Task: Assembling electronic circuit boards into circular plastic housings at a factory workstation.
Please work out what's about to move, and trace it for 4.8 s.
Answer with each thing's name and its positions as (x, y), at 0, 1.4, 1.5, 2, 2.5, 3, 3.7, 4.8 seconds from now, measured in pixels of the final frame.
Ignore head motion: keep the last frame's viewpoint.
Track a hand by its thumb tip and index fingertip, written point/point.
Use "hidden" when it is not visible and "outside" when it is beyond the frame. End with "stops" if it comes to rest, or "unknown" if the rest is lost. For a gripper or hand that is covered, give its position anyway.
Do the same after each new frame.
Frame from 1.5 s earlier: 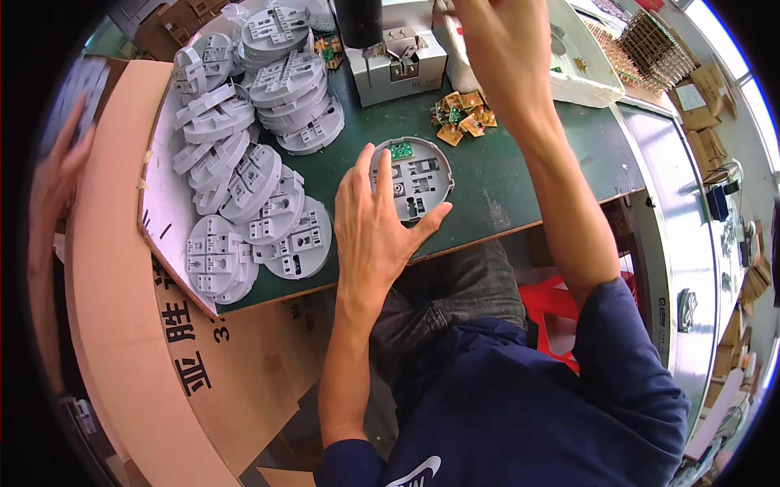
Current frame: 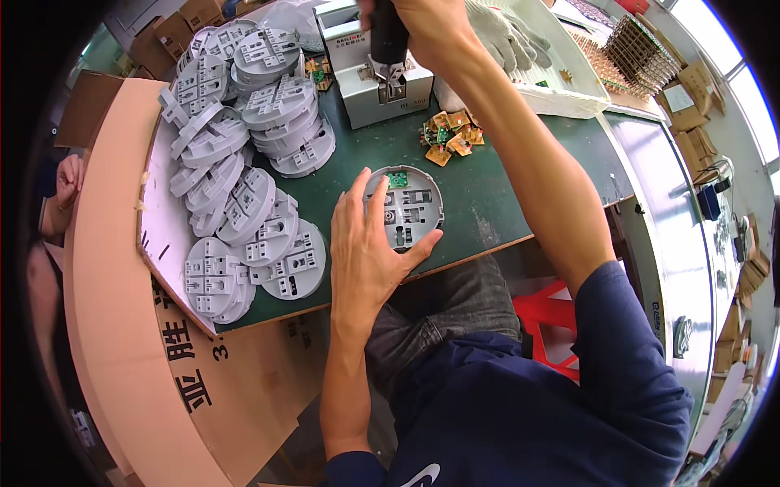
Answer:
black electric screwdriver: (389, 33) (392, 99) (391, 99) (381, 87) (363, 26) (303, 31) stops
round gray plastic housing with circuit board: (403, 207) (403, 207) (403, 207) (403, 207) (403, 207) (399, 195) (664, 211) (661, 304)
round gray plastic housing: (279, 101) (279, 101) (279, 101) (279, 101) (279, 101) (281, 100) (358, 208) (419, 200)
left hand: (432, 232)/(380, 181) (437, 231)/(381, 182) (437, 230)/(382, 181) (435, 228)/(383, 177) (315, 105)/(267, 81) (303, 108)/(266, 78) (392, 232)/(318, 151) (460, 240)/(379, 194)
right hand: outside (342, 70)/(353, 69) (337, 76)/(350, 74) (327, 53)/(350, 56) (358, 52)/(372, 11) (413, 234)/(393, 208) (679, 211)/(685, 211) (459, 177)/(474, 153)

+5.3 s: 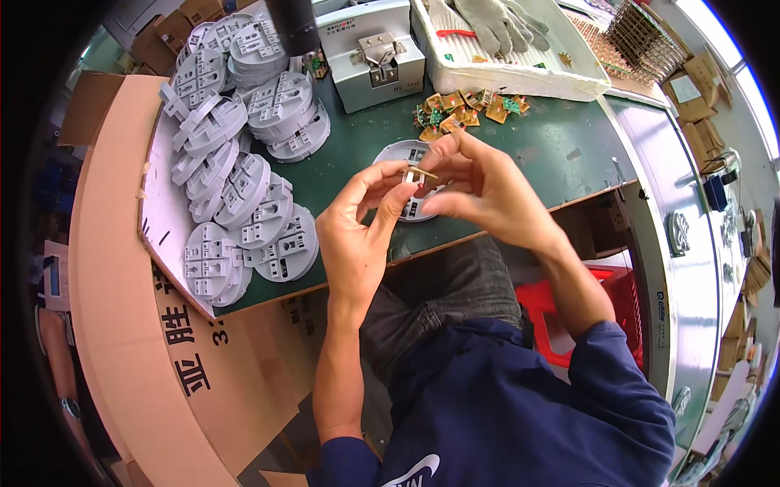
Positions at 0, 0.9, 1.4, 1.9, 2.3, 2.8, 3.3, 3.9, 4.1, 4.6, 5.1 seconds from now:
small green and tan circuit board: (422, 174) (436, 194) (443, 189) (418, 147) (405, 155) stops
left hand: (412, 187)/(403, 165) (419, 209)/(413, 193) (432, 216)/(417, 184) (441, 212)/(387, 151) (440, 211)/(386, 154) (441, 212)/(393, 158) (442, 209)/(388, 159) (445, 210)/(389, 160) (443, 208)/(390, 159) (442, 207)/(391, 159) (449, 206)/(389, 157)
right hand: (425, 197)/(431, 166) (443, 207)/(424, 177) (451, 203)/(435, 172) (422, 157)/(418, 132) (411, 164)/(410, 142) (417, 164)/(407, 143) (417, 158)/(408, 134) (419, 162)/(409, 144) (423, 170)/(413, 155) (436, 174)/(416, 161) (404, 84)/(398, 66)

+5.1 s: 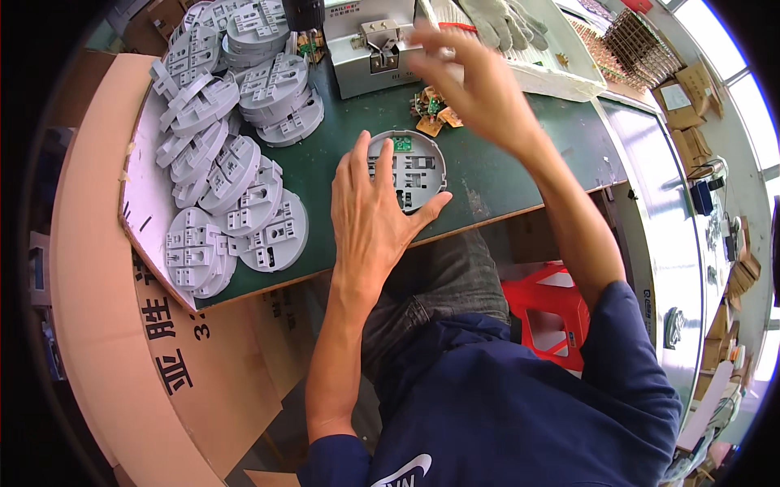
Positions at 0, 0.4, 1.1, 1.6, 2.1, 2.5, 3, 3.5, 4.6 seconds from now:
black electric screwdriver: (305, 15) (326, 8) (384, 6) (422, 50) (416, 57) (395, 53) outside outside (357, 5)
round gray plastic housing: (405, 173) (405, 173) (405, 173) (405, 173) (405, 173) (405, 173) (390, 163) (659, 148) (686, 254)
round gray plastic housing: (273, 83) (273, 83) (273, 83) (273, 83) (273, 83) (273, 83) (273, 83) (274, 80) (326, 157)
small green and tan circuit board: (401, 145) (401, 145) (401, 145) (401, 145) (401, 145) (401, 145) (373, 129) hidden hidden
left hand: (446, 196)/(386, 143) (442, 194)/(385, 144) (441, 195)/(386, 148) (437, 195)/(386, 145) (439, 196)/(388, 145) (437, 195)/(386, 146) (426, 186)/(348, 119) (297, 106)/(252, 60) (368, 183)/(296, 86)
right hand: (410, 68)/(405, 50) outside outside (374, 20)/outside (362, 37)/(373, 30) (340, 48)/(358, 50) (387, 117)/(392, 69) (658, 164)/(667, 134) outside

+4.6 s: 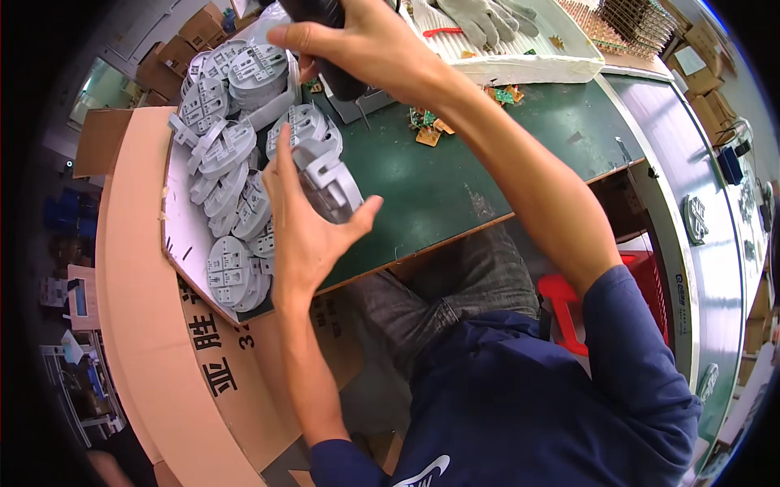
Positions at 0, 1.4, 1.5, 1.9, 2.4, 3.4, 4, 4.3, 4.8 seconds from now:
black electric screwdriver: (327, 44) (241, 62) stops
round gray plastic housing: (329, 185) (390, 181) (387, 182) stops
small green and tan circuit board: hidden (466, 113) (474, 110) (447, 157) (419, 181) (437, 182) (431, 184) (437, 187) (408, 141)
left hand: (372, 202)/(292, 128) (418, 216)/(380, 186) (415, 212)/(382, 181) (436, 176)/(425, 156) (402, 182)/(406, 181) (419, 201)/(407, 190) (422, 205)/(406, 196) (415, 207)/(405, 190) (428, 217)/(363, 157)
right hand: (275, 38)/(297, 6) (469, 125)/(463, 97) (472, 123)/(470, 98) (447, 166)/(440, 143) (431, 191)/(404, 157) (435, 202)/(417, 170) (430, 203)/(416, 171) (433, 207)/(418, 173) (420, 156)/(411, 127)

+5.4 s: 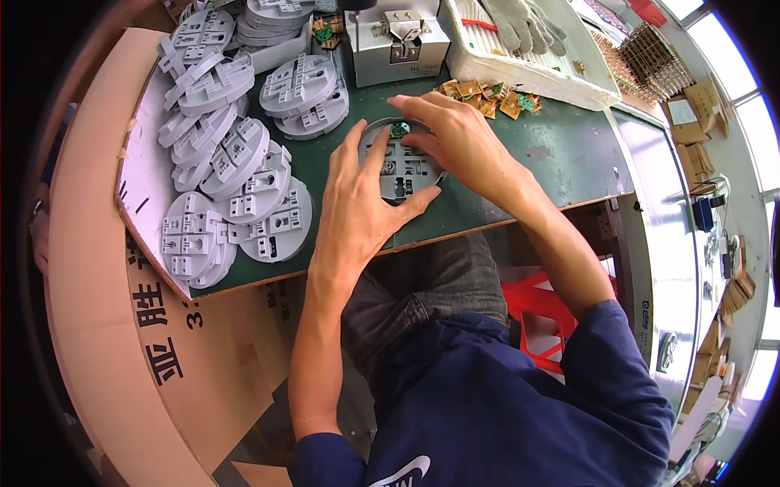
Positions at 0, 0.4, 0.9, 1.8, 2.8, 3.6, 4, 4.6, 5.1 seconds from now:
black electric screwdriver: (356, 6) (356, 6) outside (425, 32) (411, 52) outside outside stops
round gray plastic housing: (401, 161) (404, 160) (404, 160) (404, 160) (404, 160) (404, 160) (393, 154) (670, 180) (700, 248)
small green and tan circuit board: (400, 130) (398, 132) (401, 132) (401, 132) (401, 132) (401, 132) (384, 116) hidden hidden
left hand: (428, 193)/(380, 130) (436, 190)/(383, 133) (437, 191)/(381, 134) (438, 190)/(382, 133) (439, 191)/(384, 133) (434, 191)/(382, 130) (425, 192)/(353, 104) (322, 95)/(288, 64) (322, 120)/(298, 62)
right hand: (409, 138)/(401, 112) (430, 149)/(407, 123) unknown

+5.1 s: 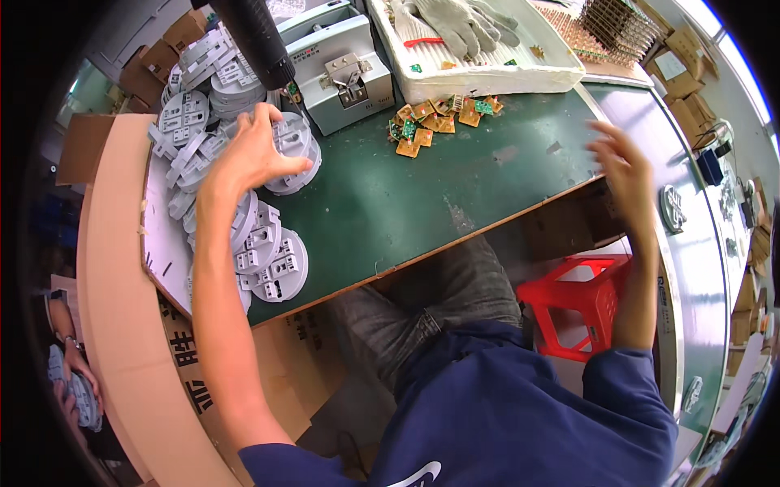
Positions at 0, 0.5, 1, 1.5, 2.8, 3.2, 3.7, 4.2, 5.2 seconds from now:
round gray plastic housing: (280, 141) (367, 200) (389, 194) (377, 183) (369, 184) stops
small green and tan circuit board: hidden hidden (439, 126) (431, 134) (412, 198) (417, 211) (416, 214) (423, 190) (413, 169)
left hand: (302, 171)/(270, 123) (395, 227)/(336, 136) (404, 242)/(359, 210) (408, 202)/(375, 166) (400, 215)/(393, 198) (399, 223)/(395, 210) (400, 222)/(396, 209) (385, 216)/(378, 196) (402, 220)/(366, 170)
right hand: (595, 150)/(589, 125) (427, 151)/(430, 127) (447, 133)/(442, 121) (444, 138)/(430, 137) (413, 217)/(396, 189) (414, 228)/(397, 201) (413, 229)/(396, 202) (426, 207)/(404, 179) (417, 188)/(404, 168)

